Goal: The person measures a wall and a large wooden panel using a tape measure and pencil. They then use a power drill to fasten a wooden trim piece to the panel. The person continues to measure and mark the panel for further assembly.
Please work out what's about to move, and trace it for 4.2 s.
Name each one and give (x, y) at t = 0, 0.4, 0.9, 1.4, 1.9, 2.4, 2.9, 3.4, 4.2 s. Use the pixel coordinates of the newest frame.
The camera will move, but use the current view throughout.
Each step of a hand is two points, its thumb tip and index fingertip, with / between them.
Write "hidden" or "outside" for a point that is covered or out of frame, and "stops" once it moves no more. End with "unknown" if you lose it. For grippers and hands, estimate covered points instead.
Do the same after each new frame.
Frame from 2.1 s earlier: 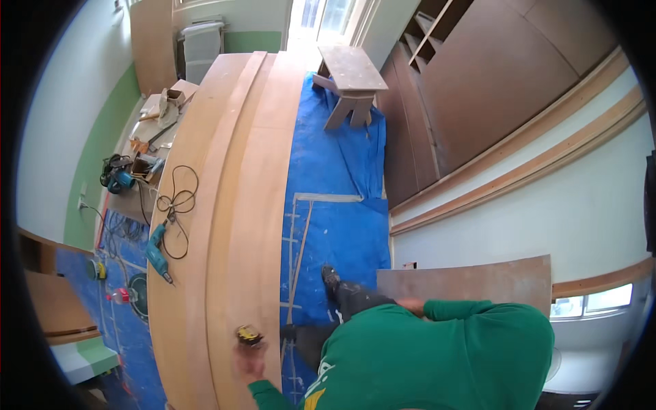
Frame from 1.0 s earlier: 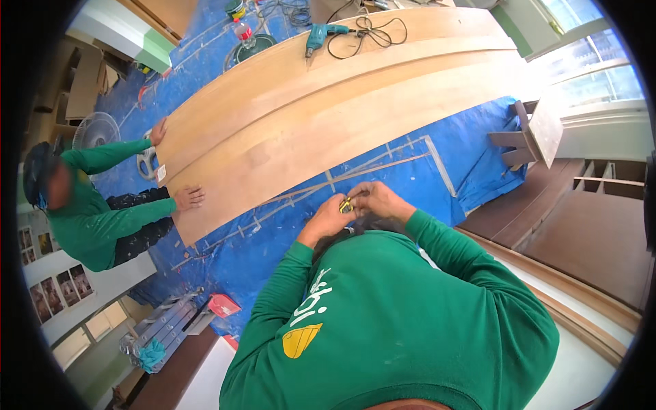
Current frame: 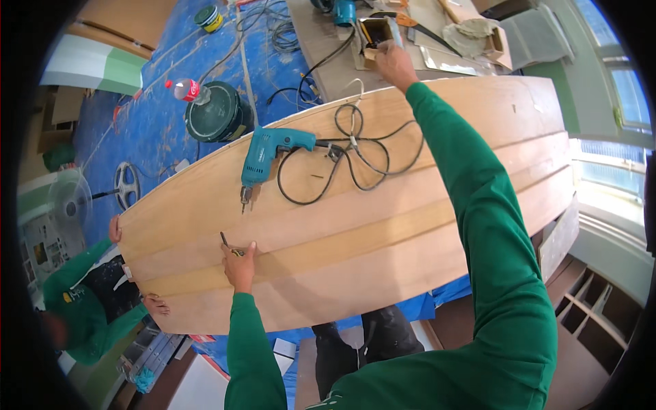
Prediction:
yellow and black tape measure: (237, 252) (244, 255) (240, 259) (237, 247) (303, 342) (247, 390) (227, 392) (206, 361) (185, 333)
yellow pencil: hidden hidden hidden hidden (355, 359) (260, 368) (193, 361) (185, 321) (200, 344)
left hand: (255, 244)/(221, 243) (262, 248)/(227, 244) (264, 246)/(228, 249) (263, 234)/(228, 236) (309, 351)/(305, 338) (252, 400)/(243, 384) (229, 387)/(229, 380) (201, 357)/(207, 357) (182, 331)/(187, 332)
right hand: (382, 52)/(384, 49) (379, 30)/(383, 30) unknown

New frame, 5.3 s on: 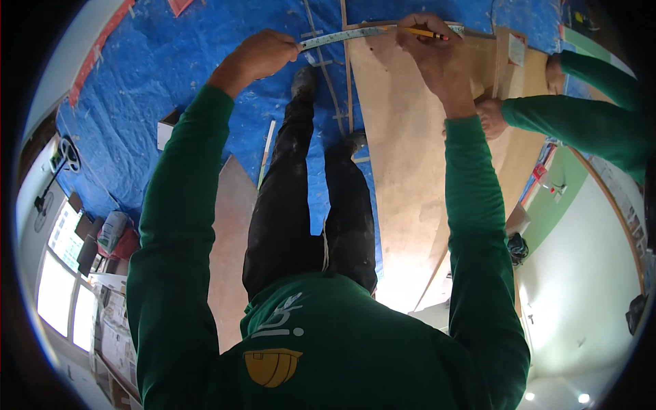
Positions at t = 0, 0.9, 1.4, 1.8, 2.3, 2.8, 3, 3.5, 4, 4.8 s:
yellow and black tape measure: (282, 51) (277, 55) (274, 60) (273, 61) (273, 63) (273, 62) (273, 63) (274, 61) (274, 62) (257, 165)
yellow pencil: (422, 33) (407, 27) (407, 25) (406, 25) (407, 26) (406, 26) (408, 27) (406, 29) (408, 28) hidden
left hand: (292, 58)/(296, 57) (291, 56)/(287, 61) (290, 56)/(288, 60) (290, 52)/(287, 61) (296, 51)/(288, 62) (291, 52)/(285, 62) (292, 51)/(285, 62) (287, 53)/(283, 62) (290, 52)/(286, 61) (272, 163)/(267, 170)
right hand: (412, 27)/(405, 22) (383, 30)/(385, 30) (379, 34)/(383, 30) (379, 32)/(385, 31) (383, 30)/(381, 28) (382, 30)/(382, 28) (383, 30)/(384, 28) (379, 32)/(385, 31) (378, 33)/(384, 33) (365, 246)/(363, 243)

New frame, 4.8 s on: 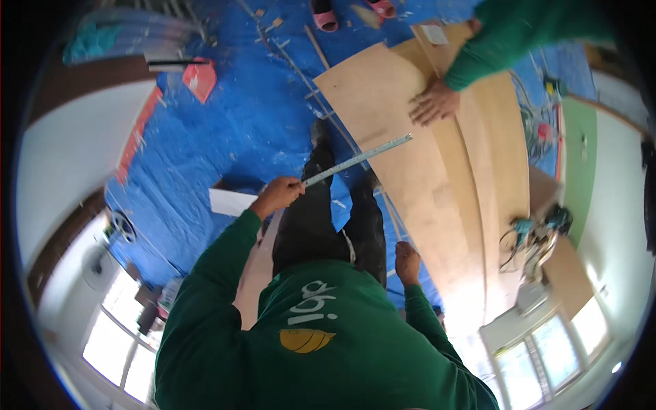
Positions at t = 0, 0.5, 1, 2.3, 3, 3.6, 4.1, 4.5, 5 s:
yellow and black tape measure: (292, 189) (343, 221) (398, 278) (447, 332) (459, 334) (448, 340) (447, 340) (449, 341) (448, 333)
left hand: (302, 185)/(301, 192) (358, 220)/(350, 223) (411, 278)/(403, 278) (455, 329)/(452, 330) (465, 330)/(462, 332) (453, 337)/(450, 338) (452, 338)/(450, 338) (452, 341)/(450, 340) (452, 332)/(449, 332)
right hand: (398, 246)/(397, 245) (370, 289)/(367, 287) (368, 305)/(364, 301) (413, 353)/(411, 351) (462, 340)/(460, 338) (471, 333)/(472, 331) (479, 329)/(477, 326) (483, 323)/(483, 320) (479, 320)/(480, 318)

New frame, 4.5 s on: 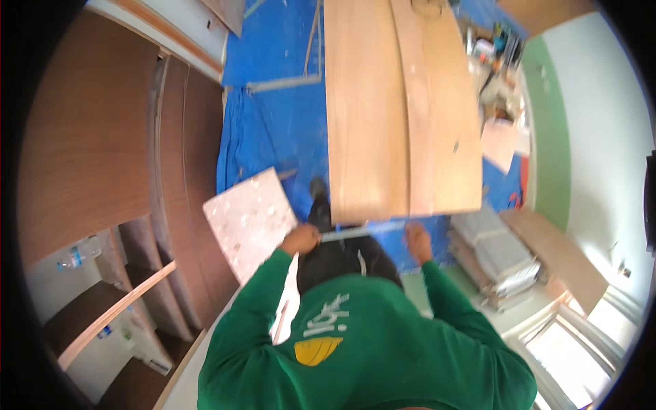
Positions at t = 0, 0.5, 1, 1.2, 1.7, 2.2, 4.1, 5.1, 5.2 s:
yellow and black tape measure: (308, 240) (314, 232) (305, 226) (303, 229) (319, 226) stops
yellow pencil: hidden hidden hidden hidden hidden (375, 213) (352, 217) stops
left hand: (317, 239)/(314, 242) (324, 232)/(319, 235) (316, 223)/(309, 229) (316, 225)/(310, 229) (332, 222)/(327, 225) stops
right hand: (407, 226)/(406, 227) (396, 224)/(398, 222) (391, 218)/(388, 220) (390, 220)/(387, 222) (392, 218)/(390, 223) (364, 210)/(364, 208) (346, 220)/(346, 219) stops

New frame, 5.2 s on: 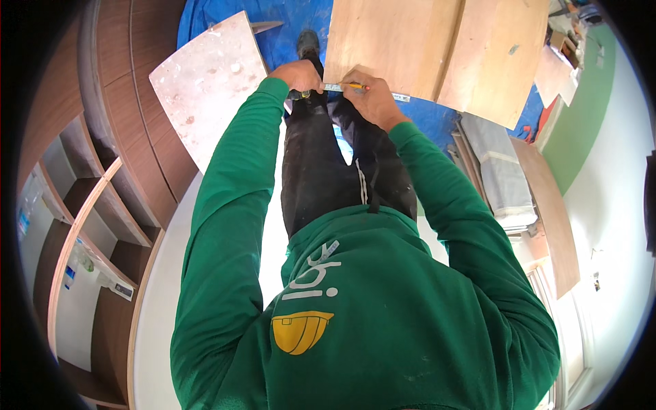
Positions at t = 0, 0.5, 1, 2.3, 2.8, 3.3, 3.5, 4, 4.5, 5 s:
yellow and black tape measure: (301, 93) (272, 149) (265, 296) hidden hidden (242, 241) (243, 216) (255, 220) (258, 221) (255, 215)
yellow pencil: (353, 86) hidden hidden hidden hidden hidden hidden (473, 90) stops
long narrow plywood strip: (470, 36) (470, 36) (470, 36) (470, 36) (470, 36) (470, 36) (470, 36) (492, 53) (484, 39) (486, 40)
left hand: (321, 91)/(314, 86) (292, 133)/(286, 142) (265, 275)/(273, 280) (261, 225)/(272, 219) (252, 247)/(263, 243) (247, 224)/(254, 227) (242, 191)/(249, 201) (256, 197)/(262, 210) (258, 199)/(265, 208) (254, 189)/(262, 199)
right hand: (344, 88)/(344, 86) (417, 161)/(416, 159) (414, 185)/(416, 183) (387, 149)/(392, 151) (384, 189)/(387, 192) (398, 231)/(404, 233) (439, 176)/(443, 175) (437, 81)/(464, 86) (431, 85)/(462, 86) (434, 87)/(462, 89)

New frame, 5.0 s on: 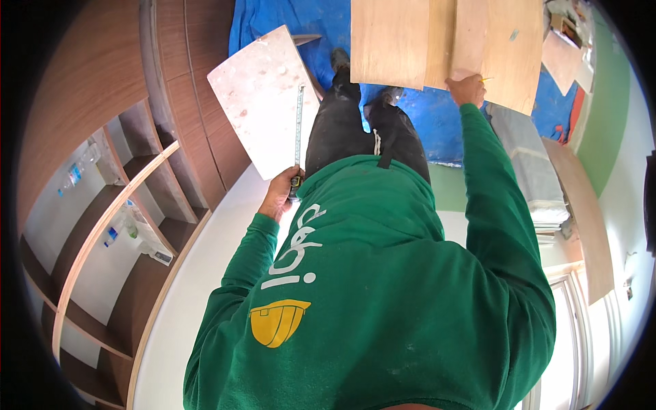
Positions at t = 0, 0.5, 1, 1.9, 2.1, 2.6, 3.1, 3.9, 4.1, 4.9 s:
yellow and black tape measure: (294, 187) (301, 177) (299, 177) (291, 165) (290, 159) (297, 159) (298, 158) (287, 141) (284, 132) (292, 136)
yellow pencil: (486, 79) (437, 69) (422, 71) (454, 139) (444, 164) (433, 144) hidden hidden hidden hidden
long narrow plywood strip: (470, 26) (413, 22) (389, 26) stops
left hand: (295, 165)/(301, 173) (300, 159)/(306, 167) (299, 157)/(305, 165) (291, 146)/(296, 154) (289, 139)/(295, 148) (297, 140)/(302, 149) (300, 145)/(305, 151) (291, 125)/(294, 133) (288, 117)/(290, 123) (298, 121)/(301, 128)
right hand: (449, 80)/(475, 80) (396, 77)/(425, 73) (381, 84)/(414, 75) (441, 142)/(459, 141) (439, 154)/(442, 159) (428, 133)/(431, 144) (427, 139)/(433, 145) (417, 119)/(419, 135) (417, 125)/(418, 140) (426, 127)/(425, 139)

